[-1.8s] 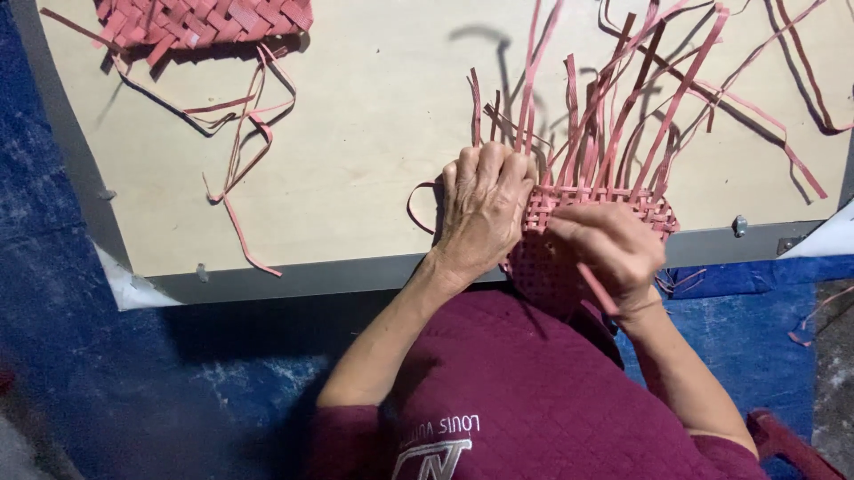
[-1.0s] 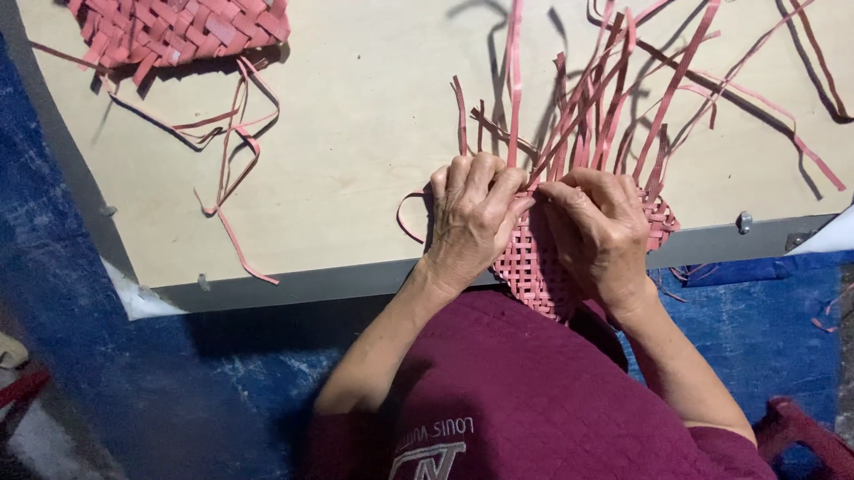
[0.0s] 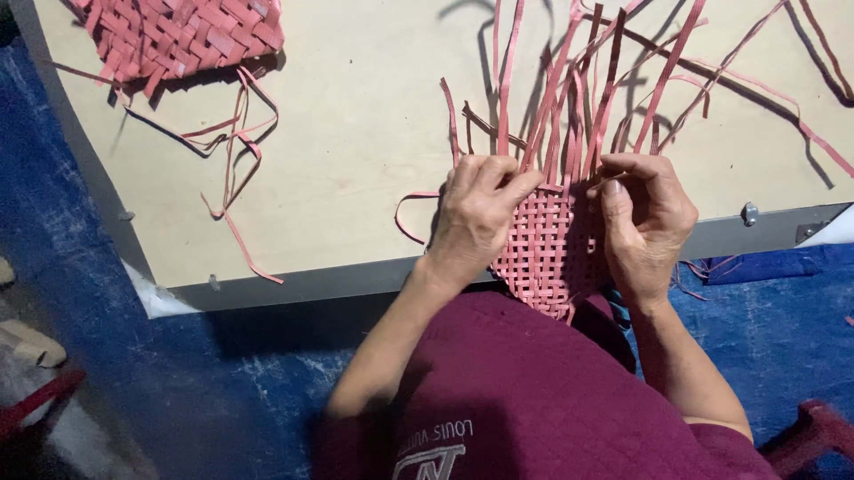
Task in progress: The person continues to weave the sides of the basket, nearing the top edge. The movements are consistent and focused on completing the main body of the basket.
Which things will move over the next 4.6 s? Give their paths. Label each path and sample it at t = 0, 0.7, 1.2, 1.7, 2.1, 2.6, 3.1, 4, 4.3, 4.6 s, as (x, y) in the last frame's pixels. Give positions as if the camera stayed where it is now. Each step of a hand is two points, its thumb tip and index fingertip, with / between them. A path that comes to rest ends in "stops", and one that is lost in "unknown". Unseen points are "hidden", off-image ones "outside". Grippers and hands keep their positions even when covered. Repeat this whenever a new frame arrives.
left hand: (511, 186)/(533, 187) (517, 203)/(529, 192) (520, 199)/(529, 187) (522, 200)/(526, 193) (521, 200)/(524, 193) (522, 200)/(522, 194) (524, 191)/(524, 192) (536, 192)/(529, 197) (531, 178)/(531, 181) (523, 188)/(534, 189)
right hand: (611, 174)/(604, 161) (541, 157)/(551, 136) (564, 157)/(569, 148) (533, 145)/(553, 130) (561, 152)/(562, 134) (556, 163)/(559, 157) (560, 232)/(554, 236) (561, 208)/(563, 194) (587, 190)/(575, 172) (597, 180)/(577, 153)

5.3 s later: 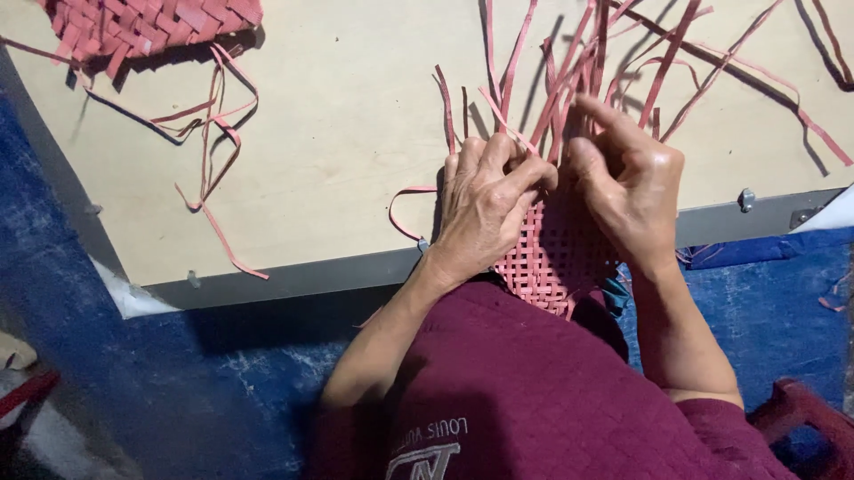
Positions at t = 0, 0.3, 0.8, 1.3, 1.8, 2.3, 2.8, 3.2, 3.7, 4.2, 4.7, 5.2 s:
left hand: (534, 189)/(551, 183) (538, 193)/(547, 187) (537, 198)/(545, 186) (545, 187)/(545, 174) (544, 216)/(539, 175) (530, 214)/(522, 182) (522, 210)/(515, 181) (519, 207)/(515, 182) (517, 202)/(517, 184) (504, 199)/(518, 178) (503, 226)/(489, 198) (507, 219)/(487, 208)
right hand: (574, 141)/(578, 103) (568, 145)/(567, 113) (560, 143)/(575, 144) (572, 212)/(580, 213) (554, 205)/(551, 184) (552, 202)/(551, 185) (552, 196)/(539, 189) (555, 198)/(536, 184) (558, 215)/(533, 184) (558, 215)/(533, 190) (560, 225)/(540, 198) (543, 217)/(522, 193)

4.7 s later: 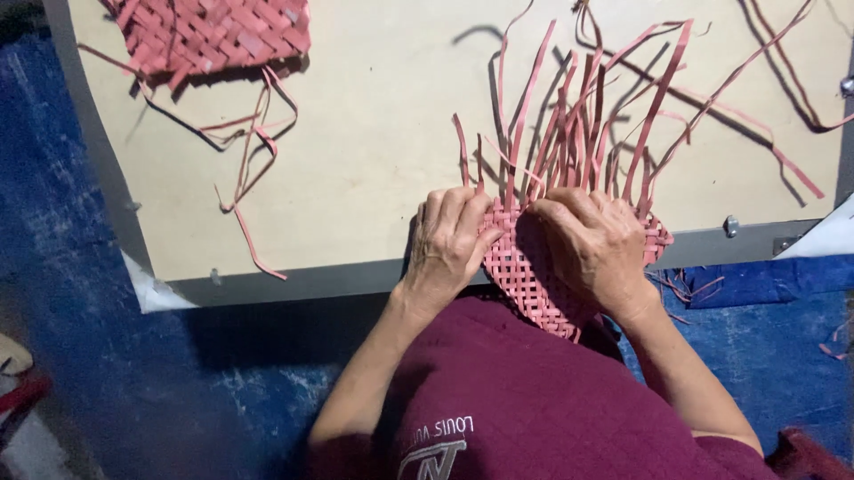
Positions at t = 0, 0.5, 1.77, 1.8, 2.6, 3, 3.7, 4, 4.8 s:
pink triangular half-woven basket panel: (536, 256) (539, 253) (540, 262) (541, 260) (563, 262) (566, 262) (844, 268) (734, 268) (551, 213)
left hand: (502, 231)/(490, 204) (506, 225)/(487, 214) (498, 300)/(510, 208) (499, 300)/(510, 208) (513, 229)/(537, 218) (515, 233)/(534, 222) (588, 260)/(580, 191) (607, 266)/(614, 220) (440, 155)/(421, 99)
right hand: (555, 234)/(536, 207) (539, 223)/(520, 199) (543, 222)/(521, 201) (543, 223)/(520, 202) (555, 253)/(530, 226) (525, 258)/(519, 233) outside (824, 238)/(811, 227) (611, 206)/(611, 187)

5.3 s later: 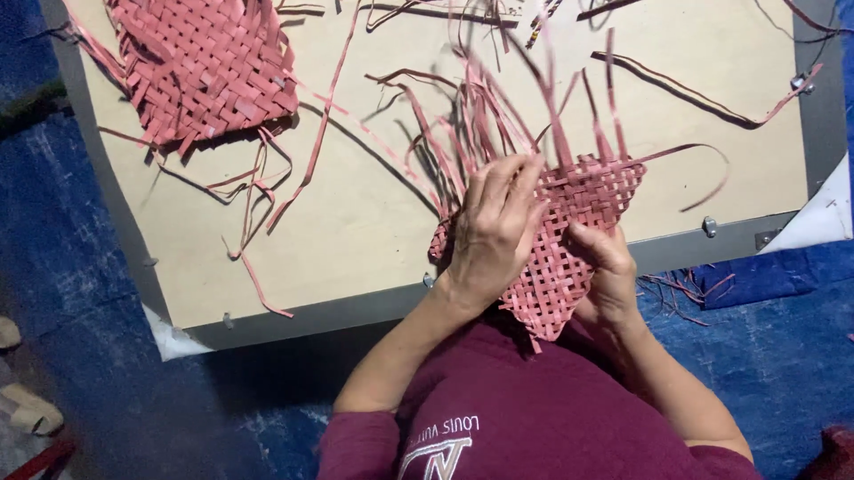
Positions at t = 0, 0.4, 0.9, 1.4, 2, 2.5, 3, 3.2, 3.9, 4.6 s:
pink triangular half-woven basket panel: (547, 237) (539, 233) (536, 235) (529, 233) (507, 243) (530, 235) (531, 244) (527, 244) (522, 244) (568, 236)
left hand: (537, 201)/(540, 157) (524, 189)/(542, 163) (526, 197)/(540, 169) (533, 201)/(540, 195) (439, 222)/(429, 189) (529, 236)/(517, 188) (532, 240)/(518, 194) (527, 239)/(515, 201) (529, 236)/(506, 199) (521, 279)/(523, 283)
right hand: (584, 237)/(591, 220) (664, 207)/(700, 177) (557, 192)/(555, 165) (559, 175)/(547, 165) (524, 186)/(514, 190) (538, 192)/(521, 177) (541, 205)/(528, 193) (549, 223)/(525, 194) (467, 35)/(482, 29) (294, 183)/(299, 191)

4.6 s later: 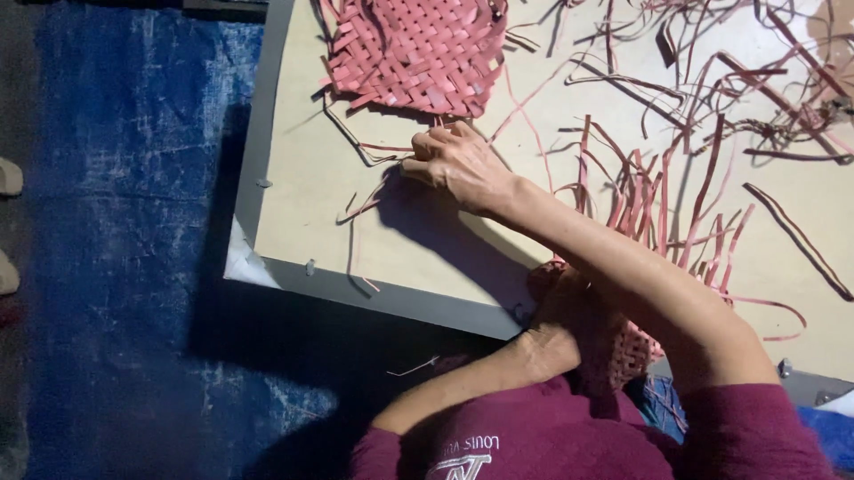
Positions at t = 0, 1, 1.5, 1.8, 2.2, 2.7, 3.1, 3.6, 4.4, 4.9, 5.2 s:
pink triangular half-woven basket panel: (627, 317) (654, 327) (661, 325) (669, 323) (670, 325) (659, 323) (657, 323) (659, 319) (670, 318) (657, 323) (660, 321)
loose pink weaving strip: (355, 213) (785, 259) (808, 286) (778, 321) (737, 345) (827, 258) (764, 252) (729, 250) (807, 238) (779, 236) (821, 245)
left hand: (566, 339)/(565, 343) (637, 320)/(663, 281) (652, 320)/(665, 273) (665, 319)/(674, 272) (661, 323)/(672, 273) (627, 305)/(664, 274) (660, 326)/(664, 273) (662, 323)/(670, 269) (663, 315)/(682, 271) (666, 318)/(679, 275) (647, 301)/(675, 277)
right hand: (433, 165)/(433, 174) (814, 281)/(792, 278) (810, 338)/(808, 268) (780, 363)/(785, 323) (733, 381)/(727, 352) (773, 310)/(786, 304) (733, 291)/(737, 289) (715, 287)/(723, 294) (718, 268)/(715, 254) (692, 271)/(710, 275) (765, 267)/(764, 254)

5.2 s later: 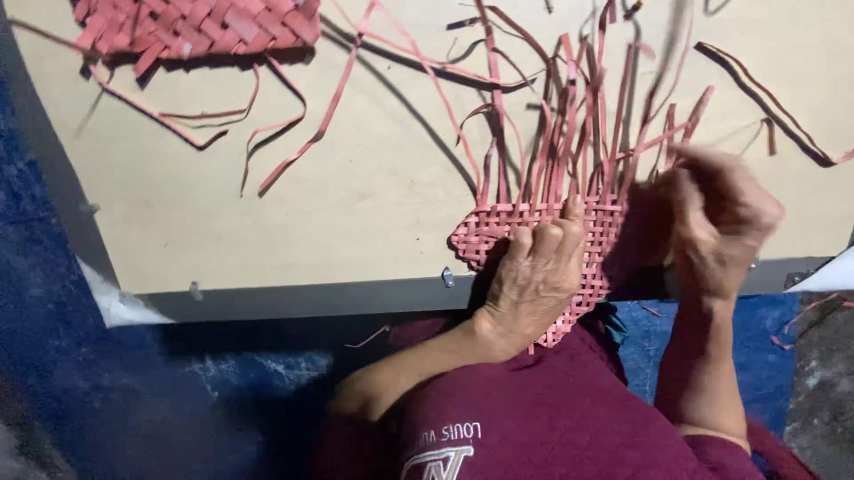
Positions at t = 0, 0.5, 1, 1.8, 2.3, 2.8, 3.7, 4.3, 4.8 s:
loose pink weaving strip: (727, 139) (691, 137) (732, 134) (609, 114) (711, 157) (651, 179) (594, 133) (554, 138) (553, 160)
left hand: (552, 233)/(578, 199) (556, 232)/(574, 192) (559, 217)/(566, 190) (563, 226)/(574, 197) (564, 229)/(580, 201) (559, 212)/(617, 184) (567, 271)/(581, 236) (485, 224)/(479, 190) (475, 220)/(485, 191)
right hand: (676, 164)/(674, 149) (666, 196)/(704, 102) (747, 185)/(768, 154) (604, 161)/(611, 144) (684, 227)/(688, 228) (651, 221)/(649, 231) (610, 198)/(605, 181) (523, 215)/(534, 192) (501, 221)/(518, 209)

